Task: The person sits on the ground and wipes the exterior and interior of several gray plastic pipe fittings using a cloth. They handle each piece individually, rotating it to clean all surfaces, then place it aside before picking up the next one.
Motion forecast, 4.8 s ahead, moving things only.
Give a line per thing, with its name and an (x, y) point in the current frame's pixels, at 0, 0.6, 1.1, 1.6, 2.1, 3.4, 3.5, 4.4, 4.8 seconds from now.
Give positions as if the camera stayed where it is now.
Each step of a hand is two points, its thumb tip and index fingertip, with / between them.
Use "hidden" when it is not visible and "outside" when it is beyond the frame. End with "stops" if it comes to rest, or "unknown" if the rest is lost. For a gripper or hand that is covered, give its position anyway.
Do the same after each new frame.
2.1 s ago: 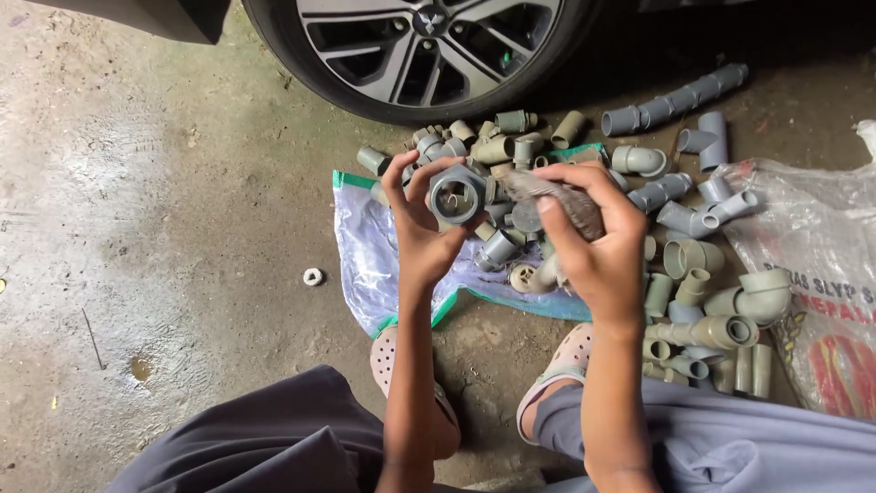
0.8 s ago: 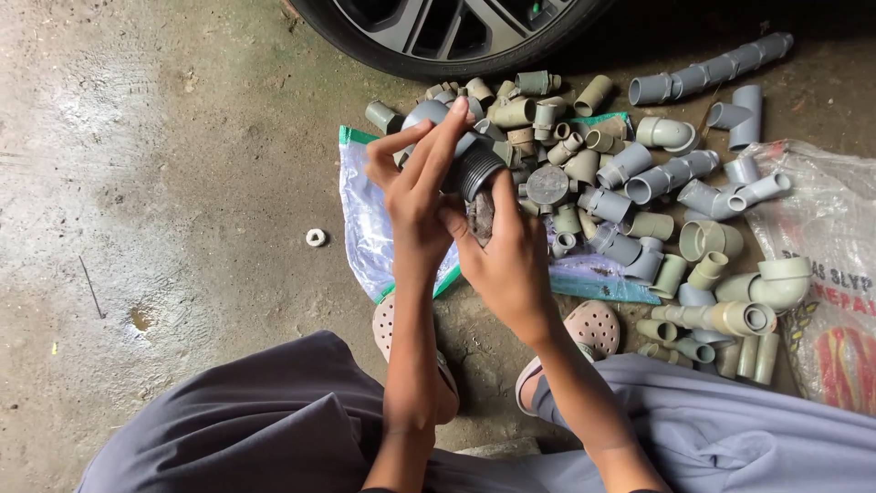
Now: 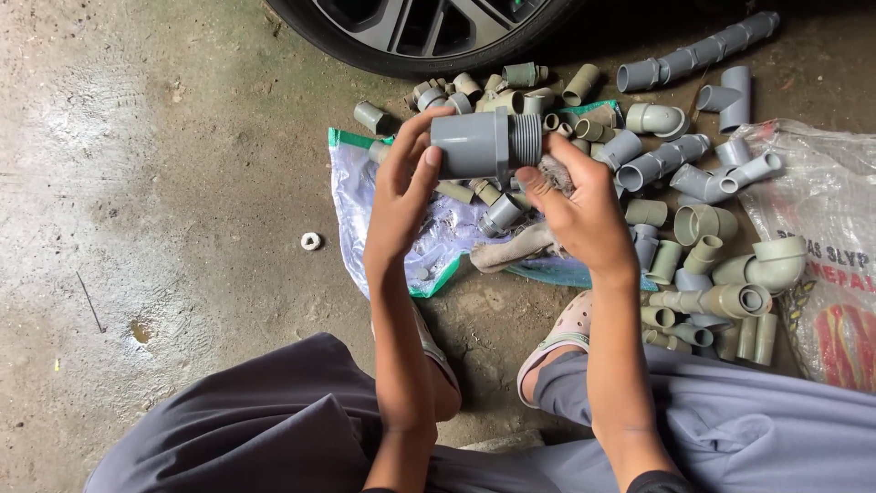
gray threaded pipe adapter: (485, 144) (532, 144) (536, 113) (500, 100) (516, 107) (551, 137) (568, 131) (550, 176) (562, 166)
dirty beige cloth: (539, 219) (617, 229) (603, 171) (549, 202) (598, 173) (513, 150) (532, 148) (525, 186) (532, 169)
left hand: (440, 146)/(450, 103) (489, 183)/(488, 134) (483, 153)/(478, 117) (440, 141)/(460, 139) (449, 127)/(502, 130) (480, 142)/(485, 124) (487, 144)/(467, 108) (547, 224)/(545, 172) (552, 193)/(536, 144)
right hand: (527, 160)/(518, 162) (675, 134)/(618, 146) (588, 165)/(595, 146) (548, 172)/(537, 160) (580, 144)/(573, 130) (588, 111)/(567, 128) (606, 109)/(585, 131) (566, 140)/(572, 158) (603, 113)/(580, 131)

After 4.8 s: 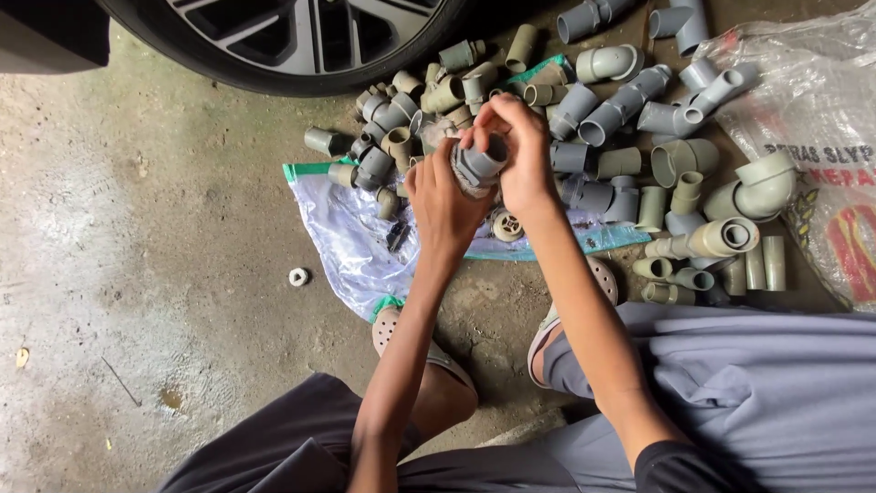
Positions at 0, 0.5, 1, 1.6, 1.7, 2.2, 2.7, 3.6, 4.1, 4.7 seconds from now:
gray threaded pipe adapter: (480, 160) (495, 206) (460, 167) (477, 226) (479, 228) (499, 245) (539, 247) (679, 168) (742, 252) (856, 262)
dirty beige cloth: (460, 167) (481, 232) (420, 154) (472, 262) (467, 260) (496, 293) (534, 312) (635, 247) (649, 222) (748, 313)
left hand: (489, 184)/(453, 143) (488, 249)/(494, 214) (484, 188)/(443, 147) (487, 273)/(476, 240) (483, 272)/(475, 243) (490, 271)/(511, 236) (516, 239)/(546, 236) (599, 219)/(629, 203) (645, 260)/(746, 231) (723, 272)/(831, 212)
right hand: (494, 101)/(478, 125) (497, 165)/(510, 184) (460, 114)/(445, 142) (481, 185)/(514, 219) (475, 194)/(507, 223) (524, 192)/(546, 224) (597, 154)/(594, 202) (820, 169)/(805, 90) (858, 300)/outside outside

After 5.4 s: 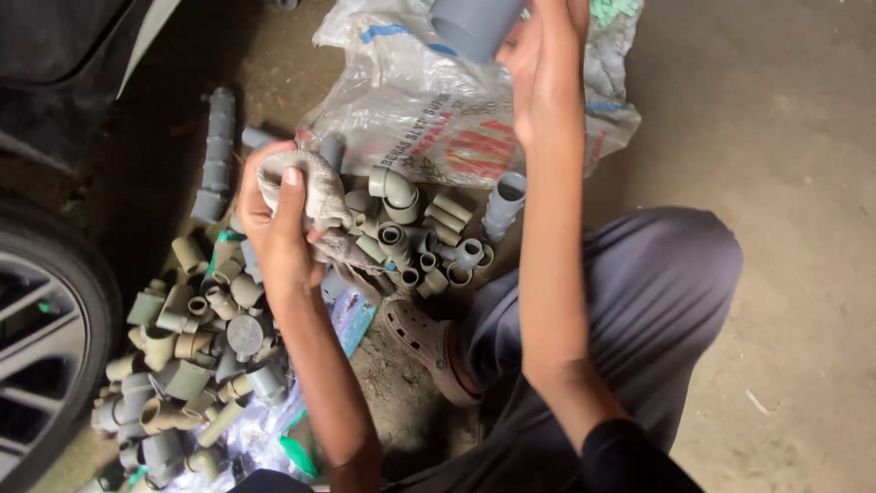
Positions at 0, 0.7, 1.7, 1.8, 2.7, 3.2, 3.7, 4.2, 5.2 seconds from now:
gray threaded pipe adapter: (475, 22) (550, 166) (509, 174) (506, 179) stops
dirty beige cloth: (312, 199) (401, 166) (371, 176) (371, 176) (365, 194) (323, 229) (161, 180) (58, 214) (69, 211)
left hand: (296, 168)/(291, 155) (369, 119)/(369, 99) (323, 131)/(319, 115) (320, 134)/(317, 118) (332, 158)/(322, 136) (310, 208)/(305, 181) (155, 359)/(148, 351) (232, 355)/(206, 355) (259, 336)/(191, 336)
right hand: outside (538, 161)/(553, 138) (494, 206)/(517, 157) (494, 207)/(514, 155) (502, 158)/(513, 126) (328, 248)/(343, 249) (151, 216)/(175, 174) (85, 230)/(75, 214) (98, 231)/(99, 206)

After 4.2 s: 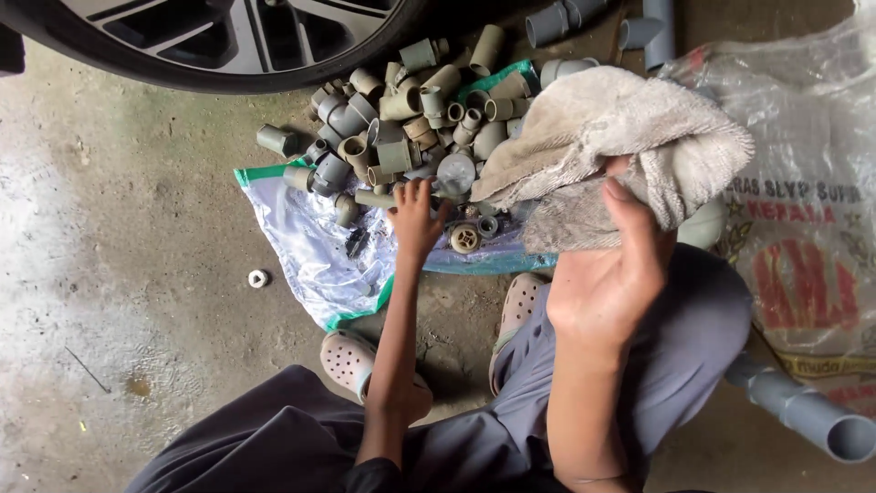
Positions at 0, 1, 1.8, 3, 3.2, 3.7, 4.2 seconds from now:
dirty beige cloth: (616, 151) (615, 144) (401, 181) (126, 470) (264, 334) (190, 303) (232, 297)
round dark gray junction box: (456, 173) (456, 172) (332, 200) (270, 286) (265, 271) (288, 244) (273, 253)
left hand: (447, 202)/(433, 180) (474, 211)/(441, 154) (259, 269)/(315, 232) (160, 425)/(187, 318) (181, 380)/(183, 306) (219, 332)/(225, 273) (215, 348)/(217, 271)
right hand: (612, 195)/(628, 173) (613, 200)/(638, 166) (412, 195)/(439, 147) outside/(126, 413) (259, 355)/(269, 305) (238, 340)/(222, 312) (257, 316)/(219, 289)

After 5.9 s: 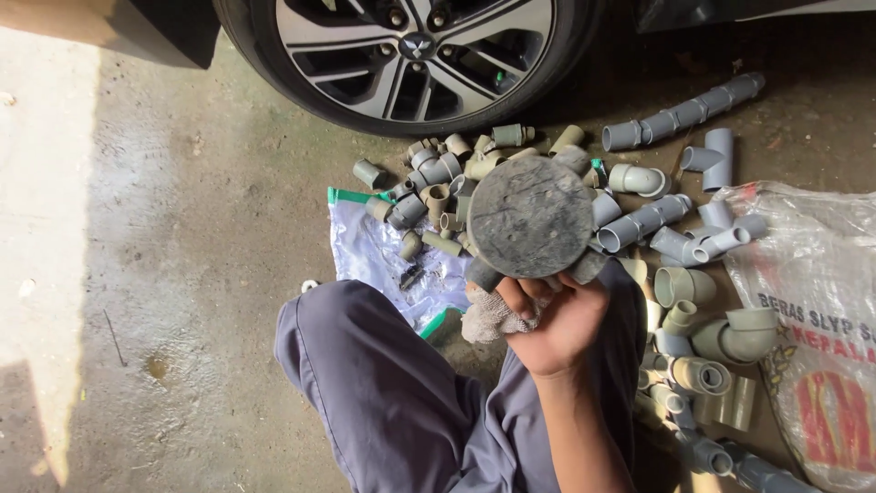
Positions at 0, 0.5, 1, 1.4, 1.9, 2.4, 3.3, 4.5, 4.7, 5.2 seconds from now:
dirty beige cloth: (495, 315) (515, 292) (502, 304) (416, 321) (384, 307) (460, 247) (433, 317) (413, 298) (421, 286) (398, 267)
round dark gray junction box: (531, 216) (512, 213) (513, 226) (408, 258) (381, 244) (403, 228) (401, 245) (348, 284) (360, 276) (386, 268)
right hand: (558, 278)/(562, 275) (560, 255)/(566, 267) (547, 275)/(554, 289) (456, 307)/(439, 282) (364, 305)/(358, 286) (477, 255)/(475, 240) (434, 297)/(414, 278) (429, 268)/(419, 267) (427, 288)/(438, 264) (402, 269)/(389, 253)

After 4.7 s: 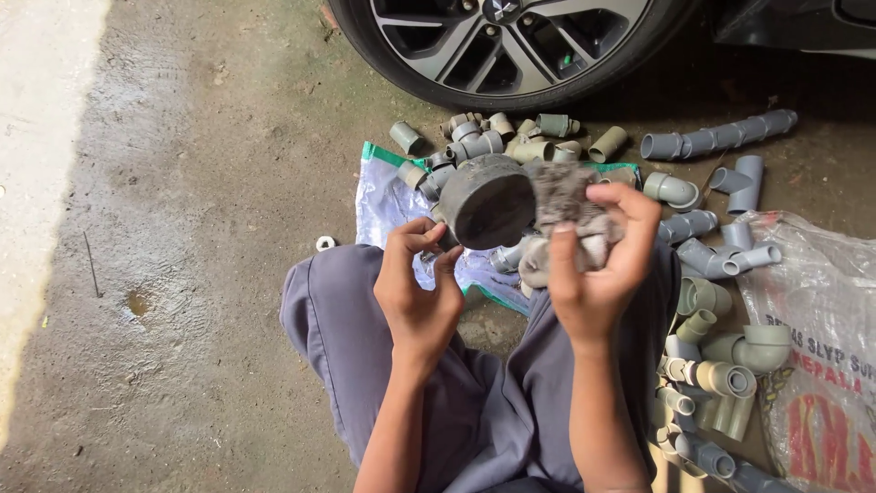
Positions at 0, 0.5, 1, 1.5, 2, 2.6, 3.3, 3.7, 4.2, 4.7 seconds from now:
dirty beige cloth: (564, 219) (544, 194) (495, 206) (571, 218) (511, 220) (485, 209) (479, 233) (530, 220) (479, 246) (478, 267)
round dark gray junction box: (487, 203) (505, 203) (502, 206) (507, 226) (490, 255) (453, 209) (462, 197) (489, 261) (457, 284) (444, 286)
left hand: (448, 239)/(439, 238) (491, 242)/(481, 243) (477, 238)/(472, 240) (446, 240)/(448, 227) (433, 238)/(444, 226) (406, 240)/(401, 227) (420, 243)/(415, 232) (423, 269)/(438, 250) (389, 277)/(403, 258) (412, 358)/(376, 222)
right hand: (571, 222)/(592, 196) (547, 198)/(539, 177) (514, 212)/(482, 208) (603, 199)/(580, 180) (515, 247)/(511, 197) (467, 274)/(492, 189) (514, 244)/(483, 226) (544, 228)/(527, 202) (523, 271)/(475, 242) (540, 279)/(479, 271)

